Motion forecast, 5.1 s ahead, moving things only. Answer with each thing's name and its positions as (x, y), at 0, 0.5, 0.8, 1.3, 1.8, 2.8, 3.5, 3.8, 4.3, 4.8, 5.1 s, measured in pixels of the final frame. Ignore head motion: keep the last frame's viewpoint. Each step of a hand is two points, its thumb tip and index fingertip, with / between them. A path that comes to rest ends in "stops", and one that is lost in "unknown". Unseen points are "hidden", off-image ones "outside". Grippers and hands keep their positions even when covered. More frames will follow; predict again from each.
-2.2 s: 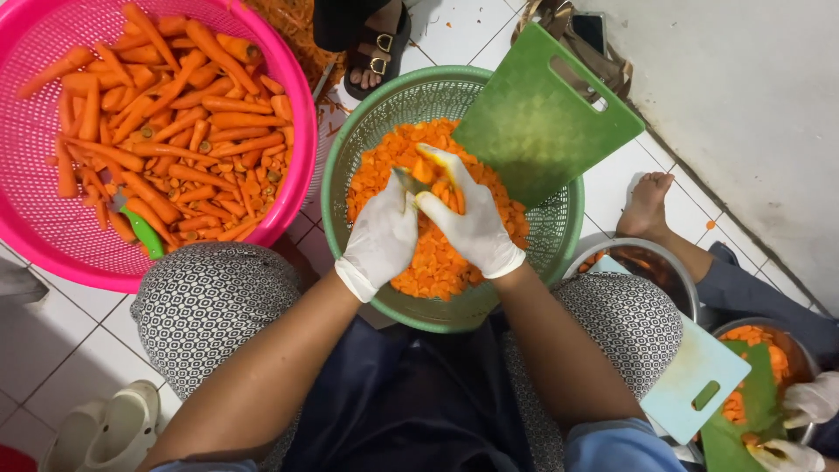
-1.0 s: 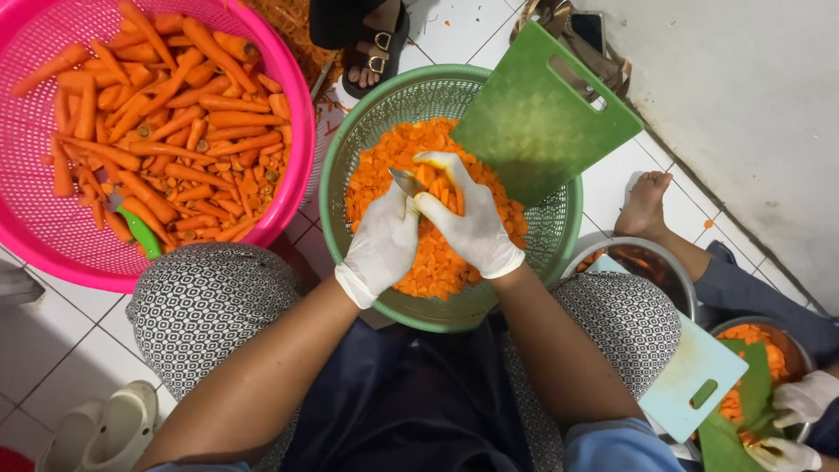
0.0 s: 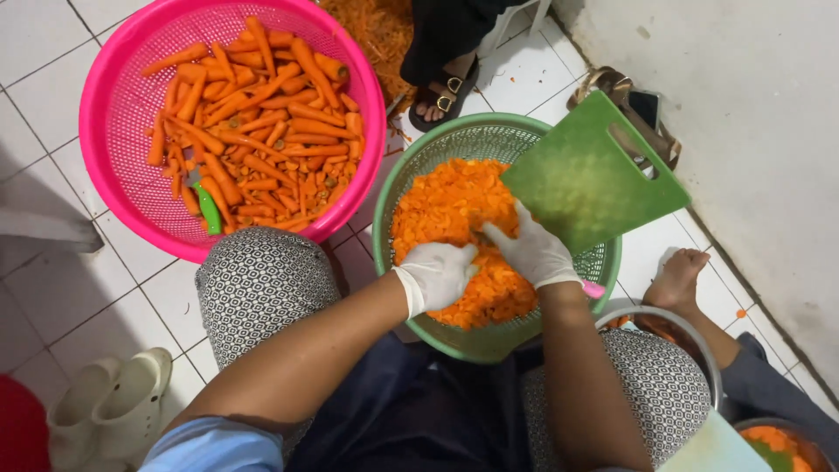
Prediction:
small knife with pink handle: (481, 216) (486, 222) (494, 195) (492, 211) (467, 212) (479, 202) (463, 218) (468, 208) (460, 218) stops
short carrot piece: (474, 231) (472, 229) (472, 228) (468, 220) (458, 224) (476, 235) hidden hidden hidden hidden hidden
left hand: (469, 269)/(465, 263) (470, 264)/(464, 256) (469, 236)/(464, 224) (466, 228)/(462, 217) (463, 219)/(465, 233) (473, 240)/(474, 259) (468, 233)/(477, 235) (477, 239)/(477, 233) (463, 241)/(459, 242) (468, 234)/(468, 237) (470, 239)/(465, 245)
right hand: (486, 224)/(516, 208) (505, 217)/(500, 207) (502, 231)/(507, 186) (502, 216)/(506, 190) (478, 231)/(479, 187) (488, 220)/(484, 216) (470, 235)/(476, 204) (474, 229)/(481, 218) (466, 236)/(475, 209) (466, 239)/(474, 193) (469, 234)/(474, 213)

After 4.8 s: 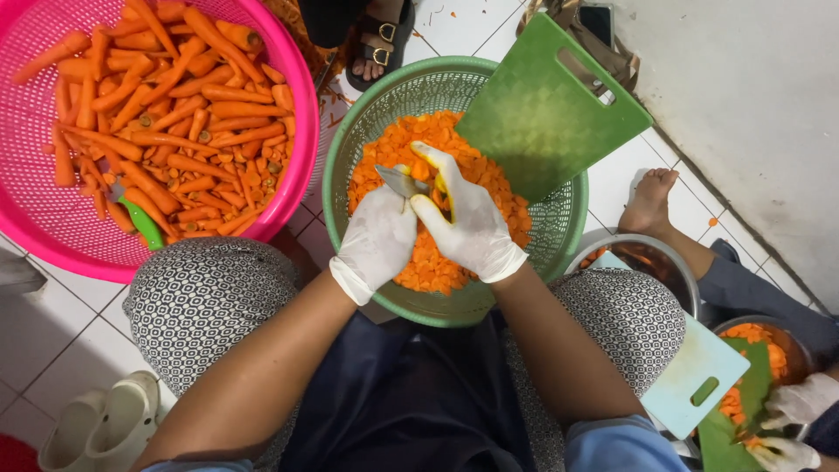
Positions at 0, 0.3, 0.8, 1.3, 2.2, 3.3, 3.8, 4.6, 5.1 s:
small knife with pink handle: (404, 184) (408, 178) (405, 186) (415, 168) (404, 183) (442, 184) (427, 182) (433, 204) (432, 213)
large thick peeled carrot: (219, 42) (219, 42) (219, 42) (219, 42) (219, 42) (219, 42) (219, 42) (219, 42) (208, 16)
left hand: (417, 197)/(420, 199) (421, 202)/(419, 208) (417, 206)/(421, 211) (428, 208)/(433, 192) (418, 197)/(421, 212) (322, 191)/(314, 190) (216, 176)/(198, 173) (255, 43)/(221, 39) (238, 40)/(218, 44)
right hand: (415, 204)/(414, 149) (418, 197)/(420, 172) (415, 204)/(413, 157) (426, 185)/(431, 186) (413, 202)/(417, 170) (454, 183)/(468, 183) (434, 195)/(442, 180) (443, 212)/(445, 207) (444, 217)/(449, 215)

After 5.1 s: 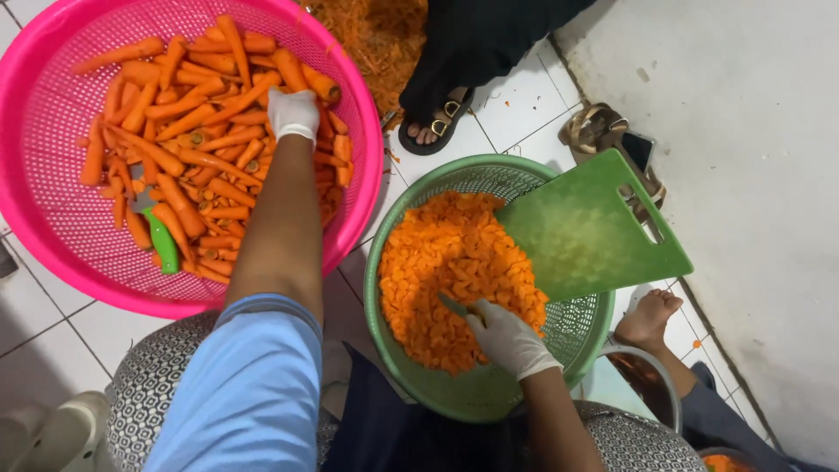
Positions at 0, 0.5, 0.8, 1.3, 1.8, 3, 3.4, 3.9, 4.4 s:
small knife with pink handle: (459, 309) (462, 305) (490, 264) (345, 220) (246, 191) (244, 170) (261, 163) (303, 216) (275, 164)
large thick peeled carrot: (295, 79) (323, 115) (390, 190) (285, 293) (120, 315) (116, 341) (157, 315) (122, 313) (104, 248)
left hand: (304, 95)/(279, 90) (331, 114)/(315, 111) (407, 173)/(391, 139) (317, 253)/(319, 206) (253, 229)/(222, 206) (245, 254)/(228, 246) (267, 253)/(225, 239) (267, 229)/(217, 196) (179, 181)/(186, 152)
right hand: (473, 319)/(473, 314) (466, 327)/(472, 310) (499, 287)/(484, 264) (372, 257)/(382, 175) (276, 231)/(256, 165) (287, 236)/(247, 186) (273, 182)/(263, 167) (290, 169)/(273, 209) (297, 213)/(291, 155)

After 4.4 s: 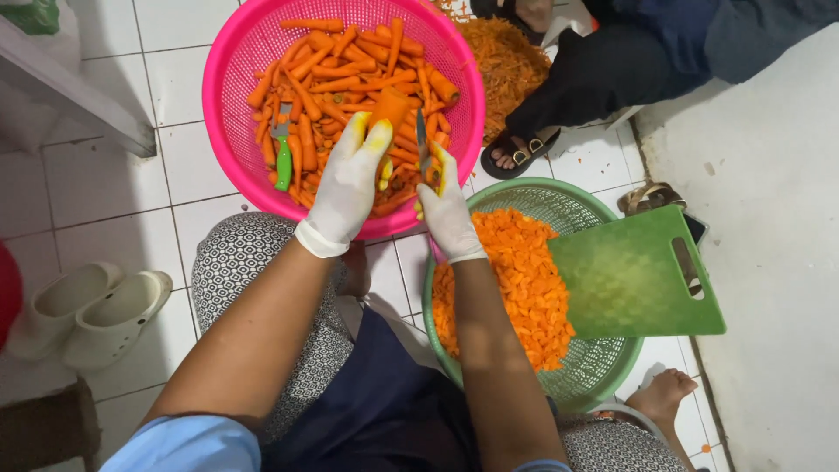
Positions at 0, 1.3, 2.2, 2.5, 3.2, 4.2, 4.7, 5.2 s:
small knife with pink handle: (423, 147) hidden (573, 297) (564, 300) (572, 300) (545, 309) (541, 304) (548, 312)
large thick peeled carrot: (385, 128) (366, 124) (538, 279) (535, 294) (531, 306) (524, 296) (526, 310) (524, 311)
left hand: (389, 124)/(386, 113) (359, 118)/(365, 110) (554, 294)/(536, 265) (559, 309)/(541, 288) (542, 329)/(531, 301) (521, 308)/(519, 294) (528, 321)/(519, 307) (525, 319)/(512, 305)
right hand: (424, 188)/(435, 145) (396, 225)/(410, 203) (575, 322)/(576, 280) (568, 329)/(584, 283) (572, 323)/(574, 306) (547, 333)/(558, 301) (543, 329)/(548, 307) (553, 335)/(552, 318)

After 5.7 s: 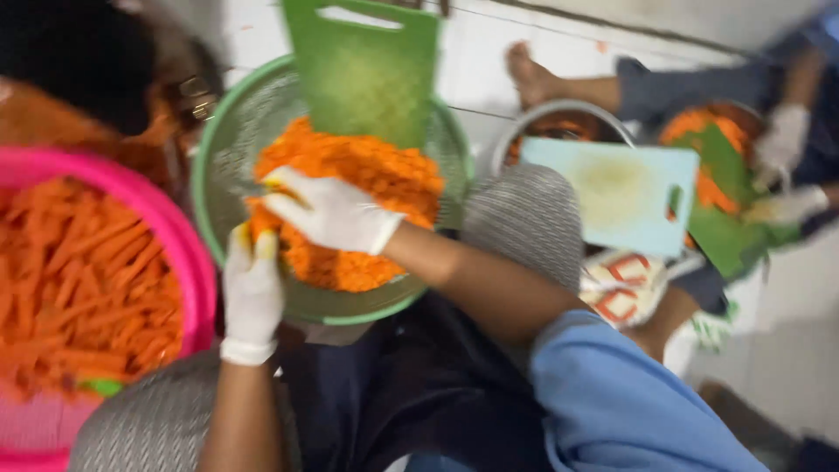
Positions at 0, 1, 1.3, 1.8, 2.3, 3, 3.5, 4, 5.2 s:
small knife with pink handle: (260, 191) (231, 220) (233, 191) (230, 210) (238, 176) (223, 202) (221, 207) (251, 173) (235, 173)
large thick peeled carrot: (261, 220) (251, 227) (267, 221) (257, 223) (238, 204) (235, 218) (235, 219) (279, 224) (262, 208)
left hand: (272, 235)/(266, 228) (261, 223)/(241, 212) (286, 225)/(265, 213) (275, 222)/(249, 214) (237, 219)/(240, 206) (249, 218)/(243, 205) (249, 218)/(231, 204) (291, 229)/(270, 212) (268, 219)/(265, 197)
right hand: (277, 212)/(267, 195) (258, 231)/(231, 197) (260, 210)/(255, 198) (258, 224)/(244, 196) (266, 193)/(246, 179) (252, 215)/(226, 181) (252, 217)/(215, 181) (268, 184)/(270, 188) (279, 197)/(247, 181)

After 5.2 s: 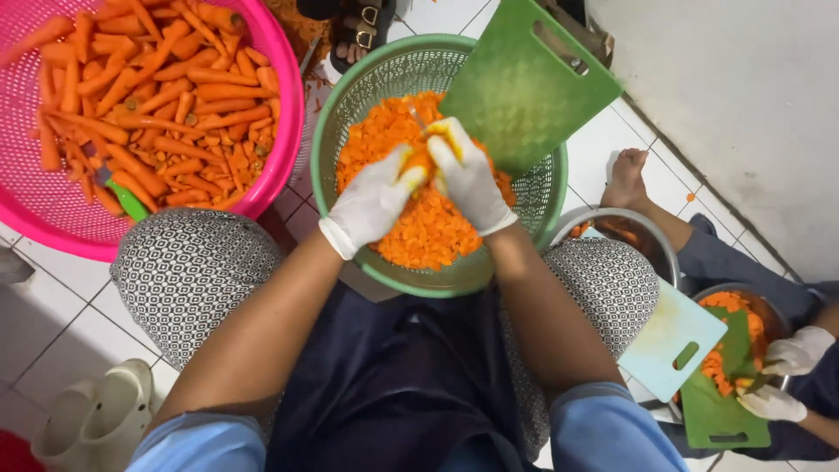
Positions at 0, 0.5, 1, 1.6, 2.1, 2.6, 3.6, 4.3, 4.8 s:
small knife with pink handle: (421, 125) (410, 135) (400, 149) (424, 131) (403, 146) (411, 138) (411, 131) (402, 143) (435, 130)
large thick peeled carrot: (416, 164) (417, 165) (396, 159) (403, 155) (394, 156) (411, 169) (414, 164) (401, 159) (403, 159)
left hand: (423, 176)/(416, 156) (419, 175)/(411, 154) (410, 164)/(397, 149) (412, 160)/(396, 146) (414, 149)/(409, 155) (421, 181)/(411, 155) (417, 174)/(412, 154) (414, 168)/(406, 150) (409, 173)/(398, 151)
right hand: (435, 165)/(427, 137) (427, 162)/(424, 138) (418, 169)/(414, 127) (445, 150)/(430, 133) (422, 175)/(418, 118) (426, 159)/(422, 146) (426, 159)/(418, 143) (419, 168)/(416, 134) (449, 142)/(450, 142)

